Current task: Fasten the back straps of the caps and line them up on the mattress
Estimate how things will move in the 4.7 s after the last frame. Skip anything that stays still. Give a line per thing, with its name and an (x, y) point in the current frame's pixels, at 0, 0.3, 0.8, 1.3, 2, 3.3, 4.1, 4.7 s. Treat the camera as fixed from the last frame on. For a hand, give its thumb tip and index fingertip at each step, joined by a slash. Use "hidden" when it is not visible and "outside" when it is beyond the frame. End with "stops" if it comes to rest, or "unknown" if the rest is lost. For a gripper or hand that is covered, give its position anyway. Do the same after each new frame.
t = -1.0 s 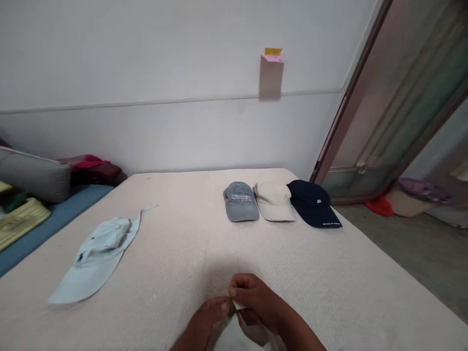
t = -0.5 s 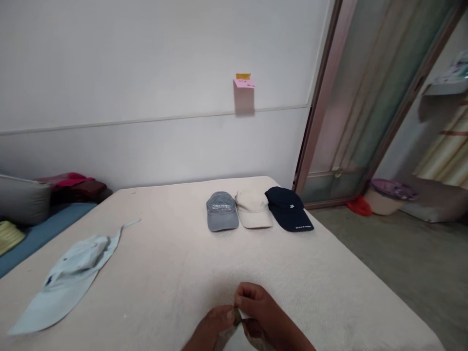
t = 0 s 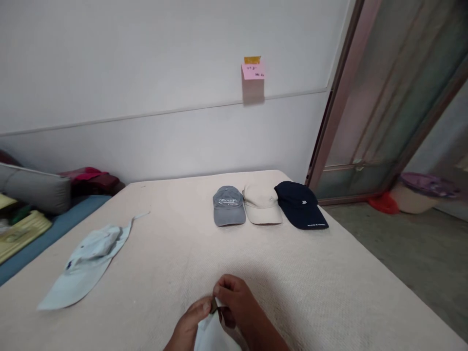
white CK logo cap: (215, 336) (206, 337) (188, 339) (184, 346) outside outside outside (171, 333)
left hand: (215, 301)/(225, 309) (201, 298)/(209, 304) (181, 295)/(187, 302) (176, 294)/(181, 302) (159, 296)/(164, 294) (169, 295)/(174, 295) (171, 296)/(174, 303) (146, 276)/(154, 276)
right hand: (216, 292)/(219, 297) (203, 286)/(208, 293) (182, 281)/(188, 291) (178, 282)/(183, 290) (165, 284)/(172, 288) (172, 286)/(176, 285) (175, 281)/(178, 284) (188, 274)/(185, 271)

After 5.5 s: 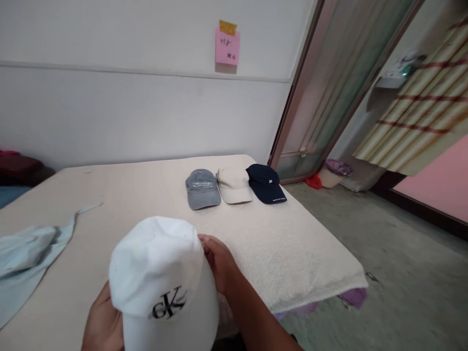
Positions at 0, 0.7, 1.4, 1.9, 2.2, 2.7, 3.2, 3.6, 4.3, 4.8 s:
white CK logo cap: (164, 285) (186, 248) (297, 227) (302, 232) (301, 231) stops
light blue polo cap: (26, 263) (26, 263) (26, 263) (26, 263) (26, 263) (26, 263) (26, 263) (26, 263) (26, 263) outside
left hand: (131, 280)/(137, 261) (163, 255)/(166, 234) (193, 259)/(198, 251) (196, 262)/(199, 254) (193, 264)/(197, 256) (191, 265)/(196, 259) (191, 265)/(196, 260) (181, 267)/(185, 262) (7, 346)/outside outside
right hand: (203, 242)/(198, 242) (241, 246)/(231, 233) (338, 241)/(334, 236) (346, 249)/(344, 245) unknown

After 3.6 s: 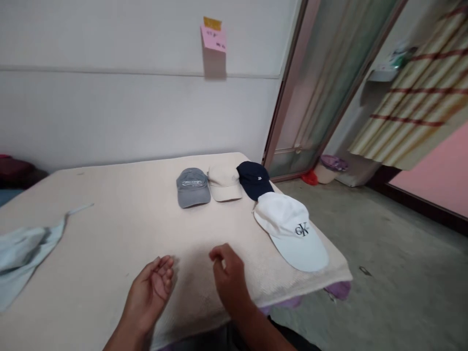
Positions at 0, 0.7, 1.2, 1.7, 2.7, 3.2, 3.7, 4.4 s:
light blue polo cap: (23, 256) (23, 256) outside (70, 251) (151, 301) (156, 316) (143, 332) (154, 333)
left hand: (163, 264)/(166, 258) outside outside (31, 309)/(17, 316) (106, 311)/(110, 289) (107, 286)/(123, 285) (124, 307)/(142, 282) (137, 279)/(145, 272)
right hand: (220, 262)/(213, 259) (105, 323)/(91, 328) (84, 341)/(69, 349) (107, 274)/(106, 284) (165, 293)/(150, 289) (173, 273)/(167, 268) (157, 305)/(149, 299) (182, 238)/(174, 245)

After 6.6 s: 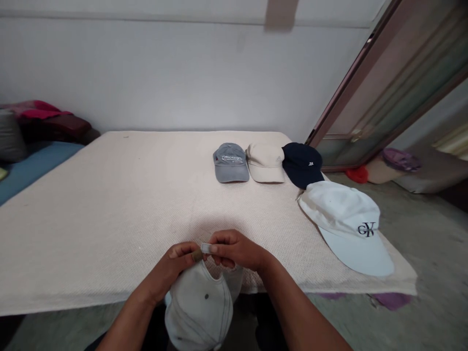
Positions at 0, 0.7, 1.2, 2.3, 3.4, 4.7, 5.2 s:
light blue polo cap: (200, 300) (201, 301) (199, 304) (198, 310) (197, 310) (201, 308) (201, 309)
left hand: (202, 257)/(205, 254) (202, 252)/(204, 256) (203, 256)/(203, 262) (205, 263)/(203, 266) (203, 259)/(206, 252) (206, 262)/(200, 259) (201, 259)/(197, 259)
right hand: (211, 251)/(212, 258) (211, 255)/(215, 263) (212, 261)/(215, 267) (209, 265)/(214, 269) (206, 259)/(195, 251) (206, 258)/(210, 262) (210, 258)/(211, 260)

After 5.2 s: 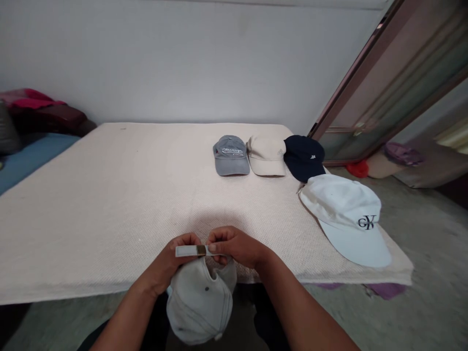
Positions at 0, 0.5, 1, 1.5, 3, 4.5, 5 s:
light blue polo cap: (201, 298) (204, 301) (206, 300) (208, 298) (260, 214) (268, 217) (268, 217)
left hand: (202, 251)/(197, 251) (202, 253)/(205, 253) (207, 254)/(213, 254) (205, 251)/(210, 248) (243, 197)/(242, 191) (186, 259)/(188, 258) (150, 271)/(156, 269)
right hand: (210, 250)/(212, 252) (204, 255)/(211, 254) (203, 254)/(212, 255) (208, 245)/(214, 249) (282, 205)/(277, 201) (258, 258)/(250, 254) (243, 267)/(234, 260)

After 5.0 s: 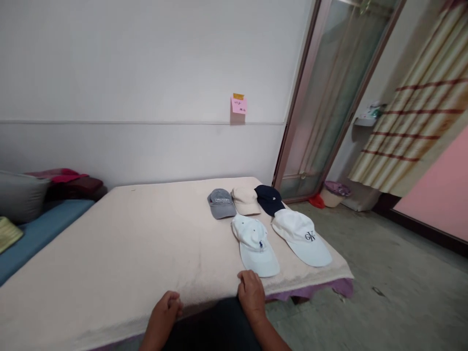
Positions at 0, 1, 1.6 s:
left hand: (180, 299)/(182, 300) (214, 273)/(213, 278) (213, 266)/(214, 275)

